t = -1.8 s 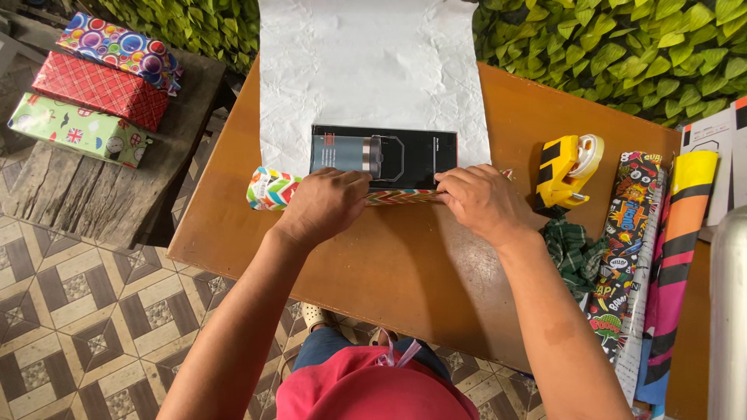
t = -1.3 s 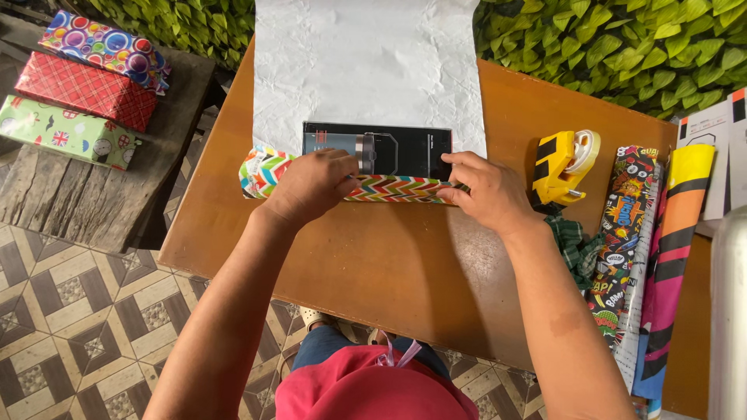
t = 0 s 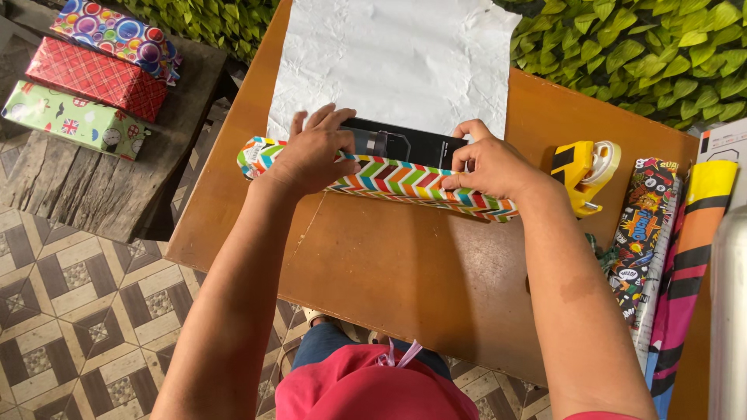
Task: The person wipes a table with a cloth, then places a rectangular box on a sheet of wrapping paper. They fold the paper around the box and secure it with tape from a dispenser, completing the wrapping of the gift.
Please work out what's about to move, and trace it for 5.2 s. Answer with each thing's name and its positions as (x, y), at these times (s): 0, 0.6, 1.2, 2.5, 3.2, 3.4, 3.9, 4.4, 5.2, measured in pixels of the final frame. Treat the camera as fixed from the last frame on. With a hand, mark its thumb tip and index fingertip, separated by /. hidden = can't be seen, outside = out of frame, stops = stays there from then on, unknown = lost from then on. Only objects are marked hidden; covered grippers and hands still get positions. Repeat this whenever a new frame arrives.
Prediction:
black tumbler box: (394, 147) (401, 190) (405, 185) (398, 187) (386, 189) stops
chevron wrapping paper sheet: (391, 99) (396, 132) (400, 132) (397, 131) (403, 135) (406, 134) (407, 138) (399, 140) (406, 145)
left hand: (357, 170)/(346, 160) (362, 213)/(346, 205) (360, 206)/(363, 161) (442, 248)/(450, 216) (439, 246)/(446, 217) (443, 248)/(445, 217) (440, 239)/(442, 219) stops
right hand: (442, 189)/(462, 183) (450, 227)/(472, 220) (452, 223)/(452, 176) (452, 217)/(451, 183) (536, 220)/(543, 208) (567, 240)/(567, 237) (500, 237)/(522, 208) (553, 205)/(576, 201) (560, 190)/(550, 197)

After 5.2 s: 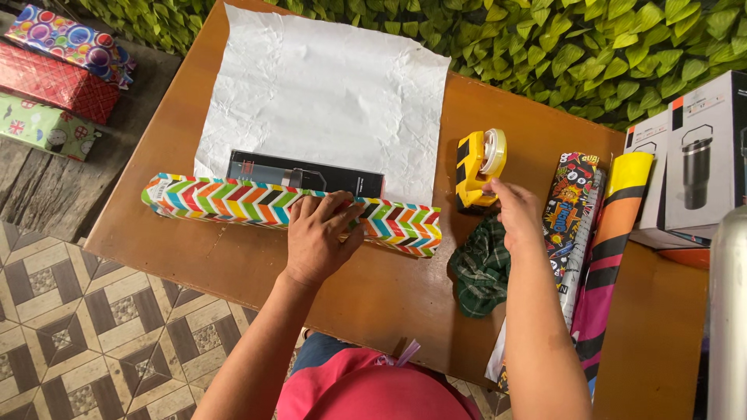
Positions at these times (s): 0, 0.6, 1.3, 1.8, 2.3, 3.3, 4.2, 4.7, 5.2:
piece of clear tape: hidden hidden hidden hidden (463, 220) (368, 222) (369, 204) (366, 202) (367, 195)
left hand: (360, 225)/(362, 205) (362, 225)/(363, 207) (362, 226)/(362, 208) (362, 225)/(362, 207) (357, 218)/(359, 211) (363, 219)/(364, 224) (350, 215)/(347, 197) (351, 216)/(346, 215) (352, 217)/(348, 215)
right hand: (494, 181)/(488, 189) (498, 192)/(497, 195) (488, 216)/(486, 223) (483, 218)/(482, 222) (499, 228)/(484, 227) (398, 205)/(388, 179) (380, 207)/(386, 203) (376, 206)/(380, 202) (373, 201)/(379, 197)

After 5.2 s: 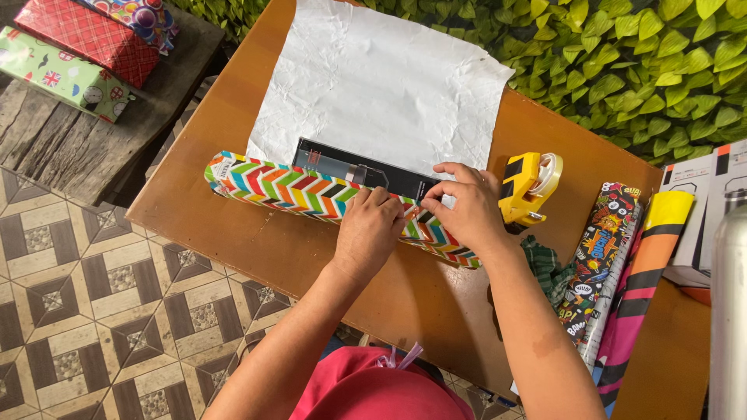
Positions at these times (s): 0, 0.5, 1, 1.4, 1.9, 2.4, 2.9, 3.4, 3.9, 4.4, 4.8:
chevron wrapping paper sheet: (376, 128) (375, 127) (378, 128) (376, 127) (376, 128) (378, 126) (391, 123) (405, 129) (400, 127) (393, 125) (394, 127)
left hand: (402, 218)/(397, 216) (400, 219)/(395, 217) (403, 219)/(398, 217) (402, 218)/(397, 216) (376, 218)/(385, 215) (361, 195)/(361, 189) (413, 215)/(412, 213) (417, 216)/(415, 208) (418, 216)/(415, 210) (412, 218)/(412, 210) (403, 221)/(412, 209)
right hand: (424, 206)/(429, 203) (420, 207)/(441, 160) (428, 190)/(433, 183) (418, 197)/(432, 185) (403, 213)/(411, 173) (406, 214)/(417, 168) (463, 209)/(481, 184) (538, 212)/(526, 219) (544, 207)/(539, 213) (528, 230)/(526, 231) (522, 228)/(521, 231)

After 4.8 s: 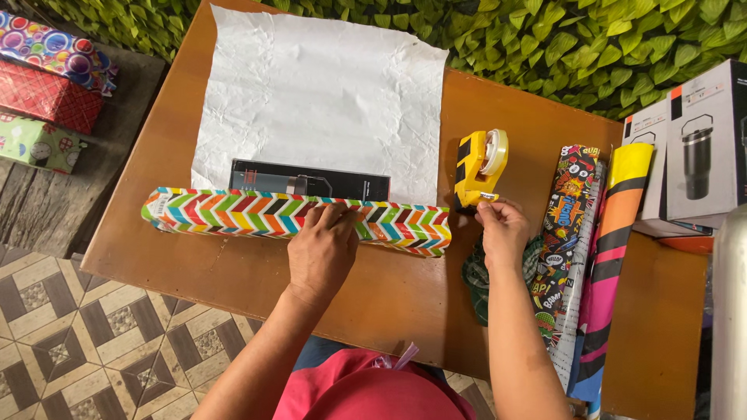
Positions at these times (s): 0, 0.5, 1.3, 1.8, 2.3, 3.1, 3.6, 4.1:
chevron wrapping paper sheet: (319, 134) (301, 134) (301, 125) (301, 125) (302, 123) (308, 125) stops
piece of clear tape: (482, 202) (469, 205) (327, 204) (324, 196) (337, 193) (330, 198) (328, 197) hidden
left hand: (349, 227)/(355, 213) (321, 216)/(326, 213) (323, 212)/(328, 211) (319, 212)/(325, 211) (314, 210)/(327, 182) (320, 217)/(314, 207) stops
right hand: (482, 204)/(483, 207) (478, 204)/(475, 203) (340, 209)/(332, 205) (335, 203)/(328, 192) (345, 188)/(351, 188) (336, 200)/(341, 197) (334, 198)/(339, 192) (331, 188)/(339, 162)

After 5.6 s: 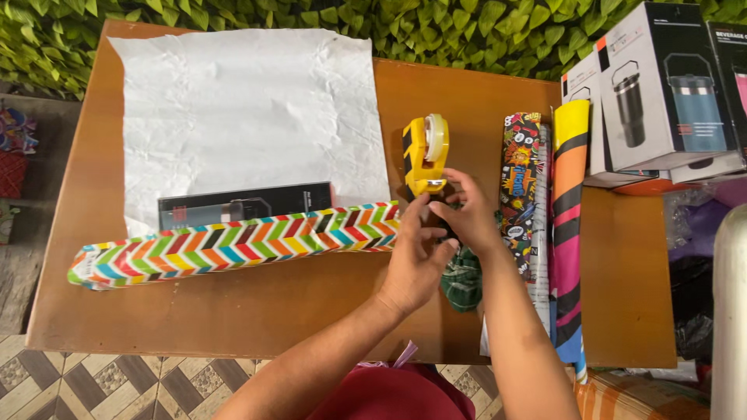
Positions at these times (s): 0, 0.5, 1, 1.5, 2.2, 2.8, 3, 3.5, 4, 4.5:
piece of clear tape: hidden hidden hidden (441, 212) (448, 229) (272, 234) (245, 240) (214, 240) (191, 236) (198, 224)
left hand: (453, 246)/(425, 195) (437, 216)/(434, 200) (439, 218)/(437, 205) (437, 217)/(438, 203) (444, 249)/(445, 237) (277, 249)/(284, 250) (245, 258)/(248, 260) (182, 232)/(170, 213) (201, 239)/(200, 227) (196, 242)/(198, 227)
right hand: (434, 205)/(443, 177) (458, 203)/(450, 196) (455, 204)/(450, 209) (446, 216)/(442, 221) (456, 231)/(441, 233) (281, 246)/(274, 225) (241, 247)/(250, 235) (213, 242)/(224, 239) (192, 238)/(206, 237) (201, 225)/(208, 219)

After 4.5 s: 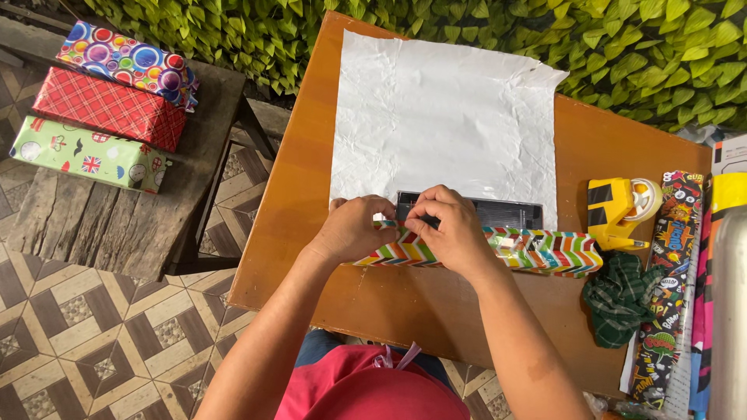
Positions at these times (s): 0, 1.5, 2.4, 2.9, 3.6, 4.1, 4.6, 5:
black tumbler box: (469, 212) (469, 212) (465, 215) (457, 215) (434, 232) (438, 213) (446, 190) (437, 193)
chevron wrapping paper sheet: (444, 152) (445, 150) (444, 162) (437, 160) (433, 173) (436, 173) (431, 174) (423, 174)
left hand: (396, 238)/(391, 224) (396, 236)/(384, 220) (347, 227)/(340, 197) (426, 201)/(418, 198) (411, 216)/(392, 218) (413, 203)/(380, 214) (409, 178)/(411, 179) (392, 191)/(393, 187)
right hand: (407, 224)/(413, 220) (406, 210)/(413, 182) (427, 277)/(444, 219) (436, 280)/(452, 225) (431, 290)/(439, 230) (444, 266)/(428, 231) (444, 231)/(445, 204) (413, 264)/(445, 198)

